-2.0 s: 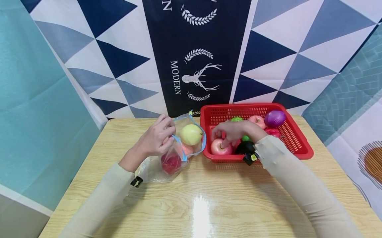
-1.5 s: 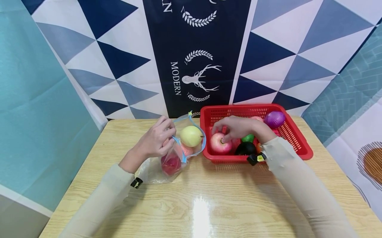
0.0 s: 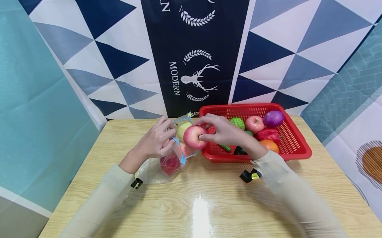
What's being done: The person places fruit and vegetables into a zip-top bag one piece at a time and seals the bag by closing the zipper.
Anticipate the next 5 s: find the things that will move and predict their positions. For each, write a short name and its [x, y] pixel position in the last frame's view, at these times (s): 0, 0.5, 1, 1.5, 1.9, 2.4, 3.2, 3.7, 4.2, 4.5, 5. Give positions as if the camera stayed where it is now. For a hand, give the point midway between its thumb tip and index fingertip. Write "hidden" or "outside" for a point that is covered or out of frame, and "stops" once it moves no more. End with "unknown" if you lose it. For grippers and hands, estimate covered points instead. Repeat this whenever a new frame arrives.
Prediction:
clear zip-top bag with blue zipper: [174, 155] [173, 154] [173, 154] [174, 153] [174, 154] [177, 143] [168, 126] [186, 136] stops
pink-red apple with yellow top: [195, 138] [189, 149] [189, 149] [189, 149] [190, 148] [184, 150] [168, 155] [190, 153] stops
left hand: [179, 139] [179, 140] [178, 140] [178, 140] [176, 138] [168, 128] [149, 108] [170, 125] [173, 129] stops
right hand: [203, 133] [199, 135] [206, 131] [208, 141] [208, 138] [205, 123] [203, 102] [220, 113] [220, 114] [219, 126] [221, 139]

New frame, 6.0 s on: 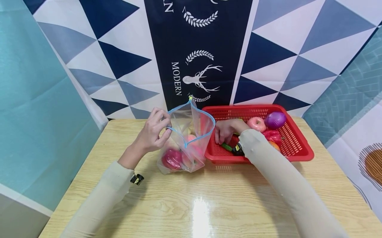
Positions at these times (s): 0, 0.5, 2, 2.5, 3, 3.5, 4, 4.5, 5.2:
green chili pepper: [226, 146] [223, 135] [207, 108] [205, 122] [204, 128] [199, 140] stops
right hand: [225, 144] [223, 131] [212, 106] [209, 117] [211, 124] [219, 115] [230, 113] [236, 120] [237, 127]

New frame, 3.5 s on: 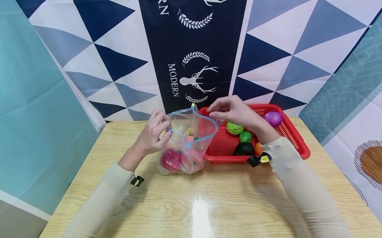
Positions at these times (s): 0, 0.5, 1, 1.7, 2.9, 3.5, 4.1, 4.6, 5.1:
bumpy light-green vegetable: [235, 128] [235, 128] [235, 128] [232, 127] [230, 120] [225, 113] [217, 106] [207, 114] [206, 127]
right hand: [216, 115] [227, 113] [233, 120] [234, 127] [233, 120] [229, 113] [224, 105] [218, 116] [215, 130]

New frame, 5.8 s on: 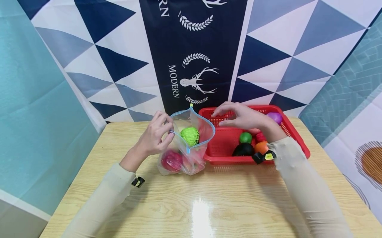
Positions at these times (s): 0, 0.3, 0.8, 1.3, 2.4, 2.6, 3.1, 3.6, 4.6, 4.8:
purple onion: [275, 118] [275, 118] [275, 118] [275, 118] [264, 118] [261, 117] [245, 117] [228, 114] [199, 127] [199, 130]
right hand: [223, 122] [233, 119] [246, 118] [265, 122] [269, 121] [264, 120] [247, 117] [229, 113] [204, 131] [203, 135]

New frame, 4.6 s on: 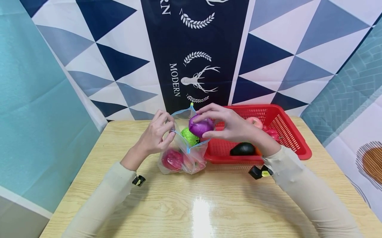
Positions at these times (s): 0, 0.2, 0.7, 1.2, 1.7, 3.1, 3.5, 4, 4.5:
purple onion: [201, 126] [200, 129] [199, 140] stops
right hand: [206, 130] [205, 133] [209, 132] [223, 122] [233, 116] [251, 128] [253, 128] [253, 128] [250, 122]

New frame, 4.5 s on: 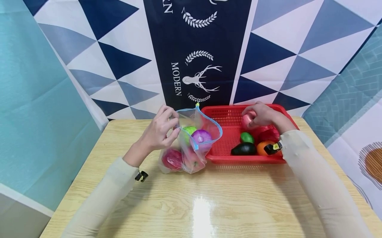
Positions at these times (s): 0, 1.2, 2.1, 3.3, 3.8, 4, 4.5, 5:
clear zip-top bag with blue zipper: [190, 139] [190, 139] [189, 140] [188, 140] [178, 126] [178, 128] [186, 134] [186, 134]
pink-red apple with yellow top: [194, 159] [194, 159] [194, 159] [194, 160] [175, 151] [176, 151] [187, 152] [187, 153]
bumpy light-green vegetable: [189, 134] [189, 134] [189, 134] [182, 138] [165, 124] [166, 126] [173, 132] [173, 132]
purple onion: [201, 139] [201, 139] [201, 139] [199, 141] [188, 134] [189, 134] [200, 135] [200, 136]
salmon-pink apple: [249, 121] [219, 107] [195, 122] [188, 123] [186, 120] [186, 121] [193, 124] [192, 124]
left hand: [182, 129] [182, 130] [182, 131] [180, 128] [162, 104] [163, 105] [173, 118] [174, 120]
right hand: [252, 122] [224, 109] [208, 126] [215, 120] [212, 96] [212, 98] [219, 108] [227, 108]

